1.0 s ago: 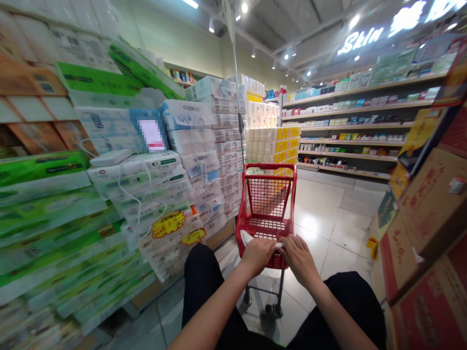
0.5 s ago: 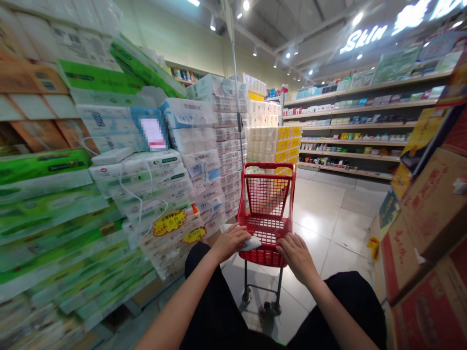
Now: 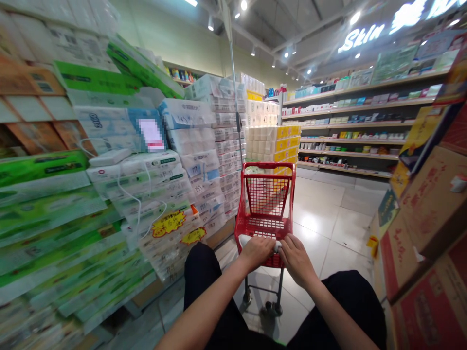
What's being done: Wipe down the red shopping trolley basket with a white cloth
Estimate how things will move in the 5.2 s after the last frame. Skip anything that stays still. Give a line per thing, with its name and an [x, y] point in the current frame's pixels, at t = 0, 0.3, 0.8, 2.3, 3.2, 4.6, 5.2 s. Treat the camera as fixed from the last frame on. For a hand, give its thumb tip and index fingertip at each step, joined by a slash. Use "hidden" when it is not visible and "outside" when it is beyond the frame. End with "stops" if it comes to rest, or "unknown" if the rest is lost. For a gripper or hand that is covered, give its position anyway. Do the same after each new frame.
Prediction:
white cloth: [252, 241] [248, 240] [248, 239] [271, 231] [276, 237] [245, 234] [250, 244]
left hand: [274, 250]/[272, 247] [260, 249]/[260, 244] [260, 246]/[260, 244] [271, 232]/[273, 228] [280, 240]/[281, 236] [259, 242]/[260, 242] [275, 253]/[275, 242]
right hand: [280, 249]/[278, 246] [283, 250]/[281, 249] [284, 244]/[283, 247] [302, 248]/[309, 254] [289, 248]/[293, 253] [288, 257]/[284, 243] [278, 252]/[273, 245]

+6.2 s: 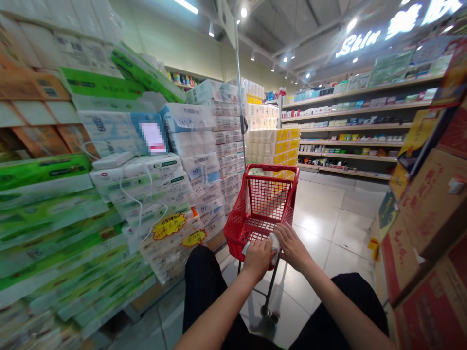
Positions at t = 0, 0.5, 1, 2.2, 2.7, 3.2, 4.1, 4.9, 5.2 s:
red shopping trolley: [262, 220] [262, 220] [261, 220] [257, 222] [260, 220] [268, 221] [275, 224] stops
white cloth: [269, 244] [274, 244] [265, 260] [269, 238] [260, 232] [270, 231] [273, 237] [283, 231] [251, 247]
left hand: [275, 251]/[271, 245] [278, 251]/[270, 243] [253, 237]/[256, 235] [255, 247]/[253, 255] [256, 249]/[250, 249] [262, 254]/[254, 251] [258, 256]/[250, 255] [252, 253]/[244, 251] [253, 253]/[246, 250]
right hand: [277, 248]/[272, 233] [283, 253]/[271, 228] [263, 256]/[259, 247] [274, 234]/[269, 232] [265, 231]/[263, 229] [276, 230]/[273, 223] [274, 237]/[274, 231] [284, 230]/[285, 227] [255, 247]/[257, 242]

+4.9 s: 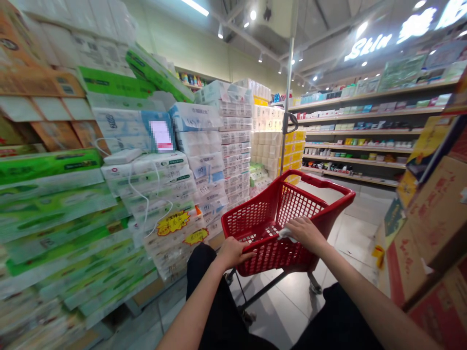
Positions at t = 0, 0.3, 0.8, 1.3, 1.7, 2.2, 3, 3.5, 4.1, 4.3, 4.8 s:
red shopping trolley: [283, 227] [281, 226] [279, 223] [283, 222] [282, 221] [275, 220] stops
white cloth: [287, 233] [253, 247] [297, 222] [268, 243] [295, 231] [280, 236] [290, 248] [274, 245] [276, 244] [275, 245] [291, 246]
left hand: [255, 253]/[247, 251] [256, 253]/[248, 250] [265, 256]/[255, 255] [258, 262]/[262, 238] [282, 255]/[270, 237] [272, 253]/[270, 235] [266, 250]/[263, 242] [263, 250]/[268, 243] [264, 249]/[268, 243] [264, 249]/[268, 242] [270, 253]/[271, 240]
right hand: [288, 232]/[288, 229] [258, 248]/[259, 243] [297, 227]/[292, 220] [264, 253]/[260, 243] [295, 231]/[289, 224] [277, 246]/[272, 240] [288, 256]/[286, 243] [270, 254]/[267, 237] [277, 254]/[270, 237] [274, 254]/[268, 238] [288, 254]/[290, 236]

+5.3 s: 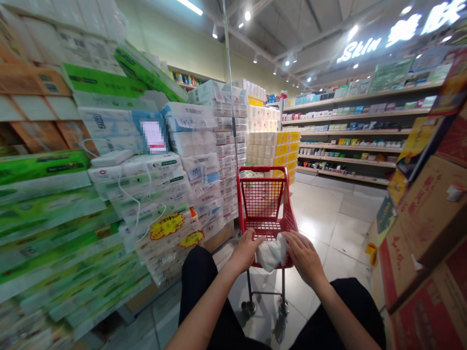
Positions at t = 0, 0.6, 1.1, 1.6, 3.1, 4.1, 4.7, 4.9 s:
white cloth: [271, 253] [271, 247] [253, 239] [281, 255] [255, 220] [251, 217] [269, 231] [274, 231]
left hand: [253, 249]/[265, 240] [275, 251]/[275, 246] [267, 245]/[267, 242] [279, 262]/[285, 255] [263, 232]/[265, 225] [262, 230]/[266, 223] [290, 246]/[289, 233] [288, 248]/[292, 233]
right hand: [290, 247]/[282, 234] [287, 242]/[286, 248] [286, 238]/[285, 243] [294, 254]/[289, 254] [287, 254]/[294, 258] [295, 250]/[302, 253] [293, 246]/[292, 242] [292, 245]/[293, 239]

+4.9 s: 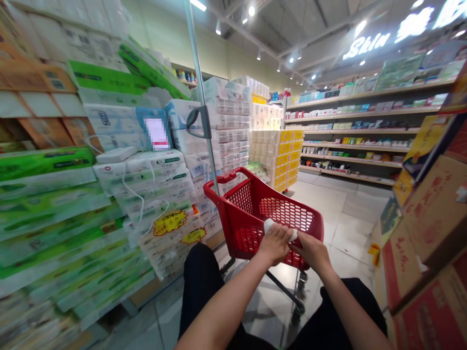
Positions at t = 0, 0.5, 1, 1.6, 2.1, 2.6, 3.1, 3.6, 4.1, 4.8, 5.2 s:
white cloth: [276, 229] [237, 207] [273, 227] [249, 219] [249, 216] [267, 226] [280, 238] [274, 230] [310, 237] [289, 235] [296, 235]
left hand: [290, 246]/[294, 232] [247, 222]/[252, 210] [293, 247]/[294, 229] [270, 234]/[270, 221] [259, 231]/[266, 218] [279, 237]/[283, 218] [261, 222]/[258, 218] [267, 225]/[267, 215] [274, 228]/[272, 220] stops
right hand: [294, 243]/[295, 237] [291, 241]/[298, 240] [292, 239]/[292, 234] [287, 239]/[292, 239] [286, 239]/[292, 239] [284, 227]/[281, 216] [287, 236]/[289, 235] [277, 228]/[278, 226] [315, 237]/[311, 232] [297, 234]/[295, 228] [302, 233]/[304, 233]

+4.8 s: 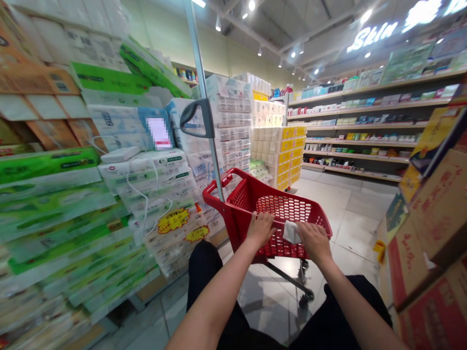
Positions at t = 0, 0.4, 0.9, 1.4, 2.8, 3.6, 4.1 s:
red shopping trolley: [267, 221] [267, 220] [268, 221] [267, 220] [267, 221] [276, 225] [279, 226]
white cloth: [292, 232] [299, 232] [287, 232] [304, 236] [282, 232] [286, 230] [285, 229]
right hand: [300, 231]/[298, 226] [305, 231]/[307, 230] [293, 231]/[292, 227] [309, 234]/[310, 234] [287, 230]/[286, 226] [290, 227]/[290, 223] [290, 226]/[288, 222]

